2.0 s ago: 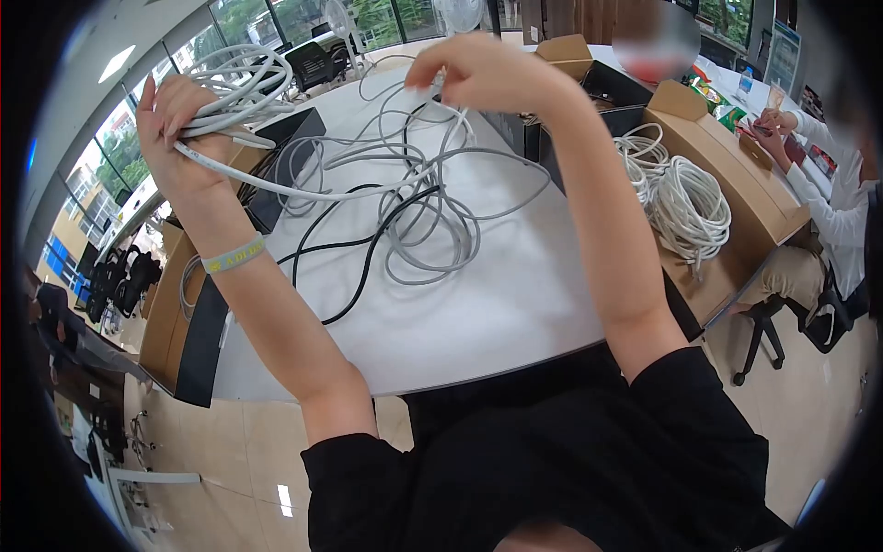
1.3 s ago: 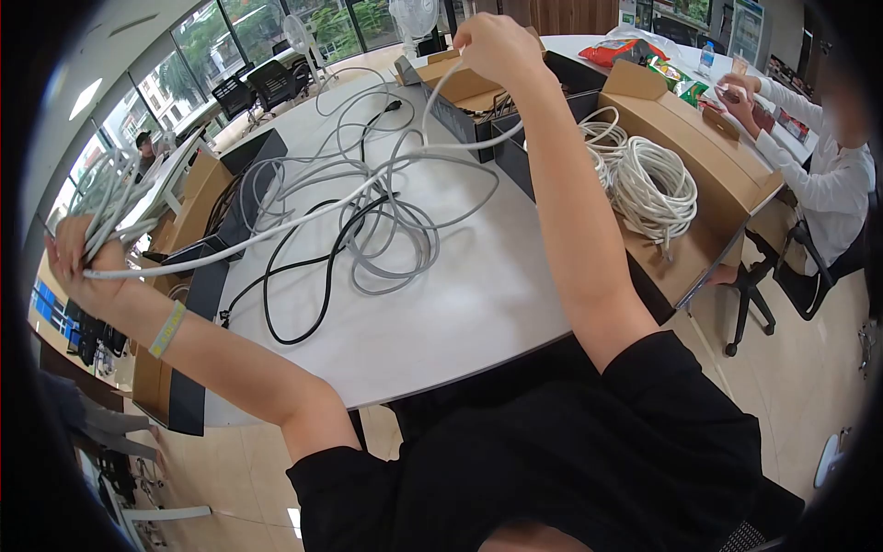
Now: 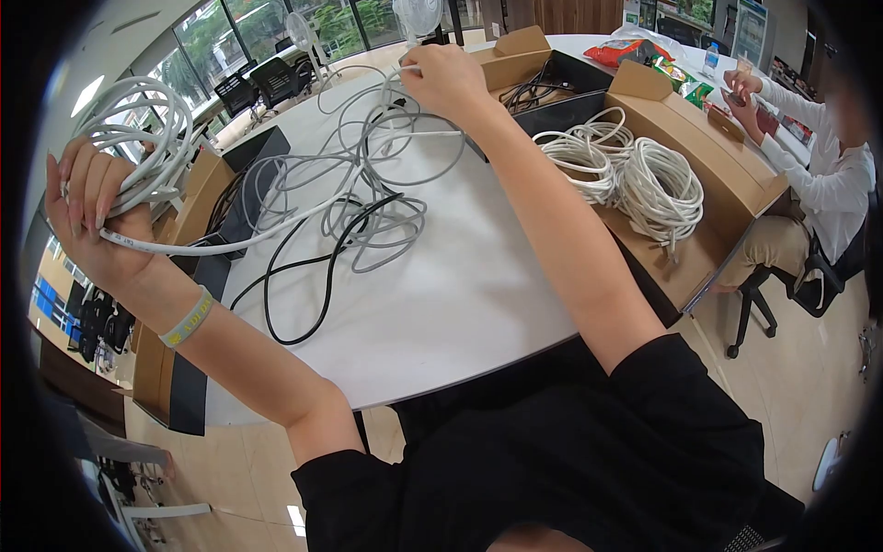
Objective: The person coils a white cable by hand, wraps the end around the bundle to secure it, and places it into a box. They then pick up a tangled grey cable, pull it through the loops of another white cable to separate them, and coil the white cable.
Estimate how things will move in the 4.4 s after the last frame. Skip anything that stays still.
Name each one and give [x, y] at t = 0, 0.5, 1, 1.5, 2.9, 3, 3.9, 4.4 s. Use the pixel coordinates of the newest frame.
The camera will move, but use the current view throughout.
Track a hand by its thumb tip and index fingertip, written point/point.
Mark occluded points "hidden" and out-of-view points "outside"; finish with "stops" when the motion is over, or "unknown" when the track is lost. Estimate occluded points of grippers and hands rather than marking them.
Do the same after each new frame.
white cable: [138, 145] [124, 159] [129, 162] [125, 166] [178, 150] [186, 140] [411, 148] [356, 181]
right hand: [410, 74]/[413, 72] [413, 79]/[415, 76] [402, 97]/[403, 101] [431, 123]/[434, 120] outside/[487, 9] outside [449, 1]/outside [381, 197]/[318, 64]

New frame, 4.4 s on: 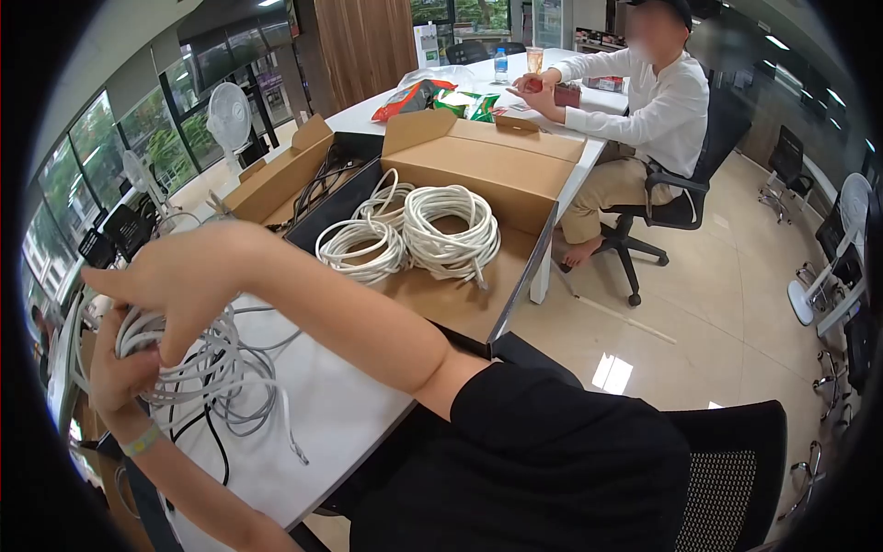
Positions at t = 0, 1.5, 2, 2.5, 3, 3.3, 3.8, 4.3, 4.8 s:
white cable: [172, 356] [153, 295] [158, 286] [181, 301] [163, 292] [175, 291] [173, 304] [92, 256] hidden
left hand: [143, 363]/[146, 312] [136, 285]/[137, 268] [124, 268]/[109, 247] [140, 288]/[125, 286] [133, 270]/[142, 265] [146, 269]/[155, 268] [131, 281]/[144, 280] [62, 280]/[68, 306] unknown
right hand: [181, 370]/[115, 277] [154, 240]/[144, 219] [151, 231]/[155, 232] [144, 262]/[148, 245] [135, 279]/[139, 268] [153, 280]/[160, 275] [124, 270]/[132, 218] [102, 246]/[130, 175] [118, 361]/[141, 358]

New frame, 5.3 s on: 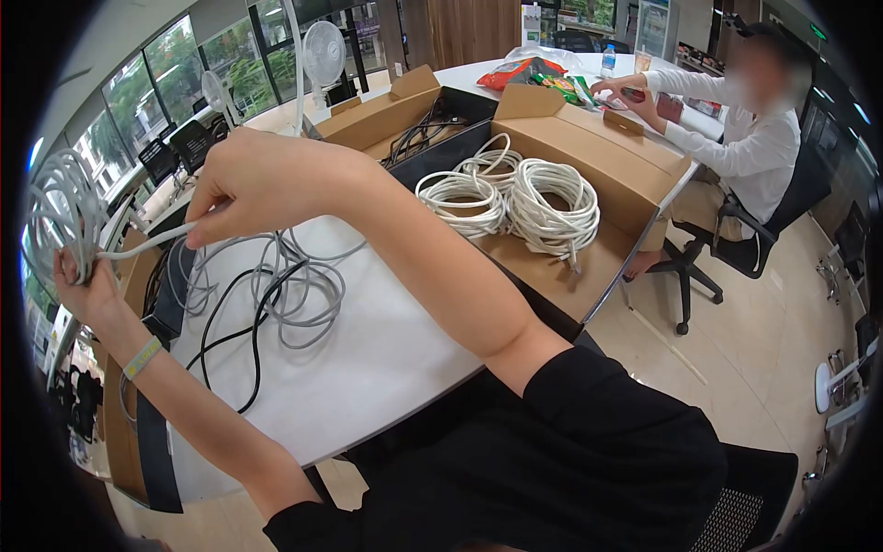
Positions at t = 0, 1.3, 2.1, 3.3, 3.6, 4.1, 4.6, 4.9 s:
white cable: [63, 218] [232, 243] [170, 259] [138, 239] [156, 204] [166, 173] [204, 139] [212, 120]
left hand: [59, 250]/[64, 265] [228, 173]/[216, 166] [138, 162]/[172, 146] [150, 178]/[168, 182] [175, 168]/[188, 159] [177, 166]/[195, 152] [201, 156]/[212, 154] [210, 140]/[217, 143]
right hand: [200, 244]/[212, 229] [203, 197]/[157, 168] [189, 172]/[198, 207] [202, 275]/[196, 226] [204, 260]/[174, 153] [211, 247]/[197, 173] [210, 148]/[215, 132] [234, 120]/[236, 116]

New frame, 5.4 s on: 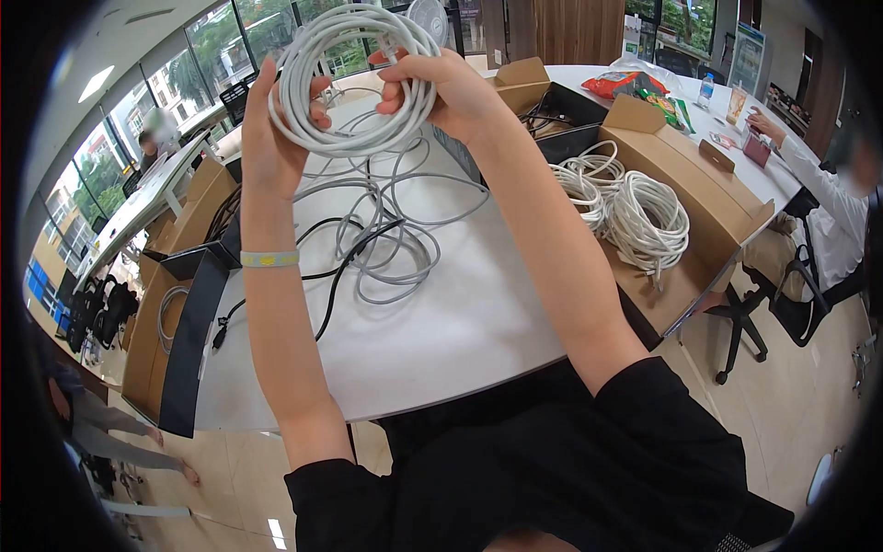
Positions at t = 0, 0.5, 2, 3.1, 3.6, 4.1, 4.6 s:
white cable: [355, 83] [365, 122] [370, 152] [359, 130] [372, 125] [401, 136] [392, 154]
left hand: [260, 63]/[317, 59] [289, 65]/[317, 108] [310, 77]/[328, 89] [286, 98]/[315, 92] [343, 91]/[363, 96] [371, 110]/[388, 88] [323, 86]/[401, 103]
right hand: [390, 72]/[382, 64] [391, 97]/[385, 94] [374, 88]/[350, 64] [394, 68]/[392, 48] [379, 70]/[380, 44] [397, 78]/[400, 58] [388, 98]/[387, 79]

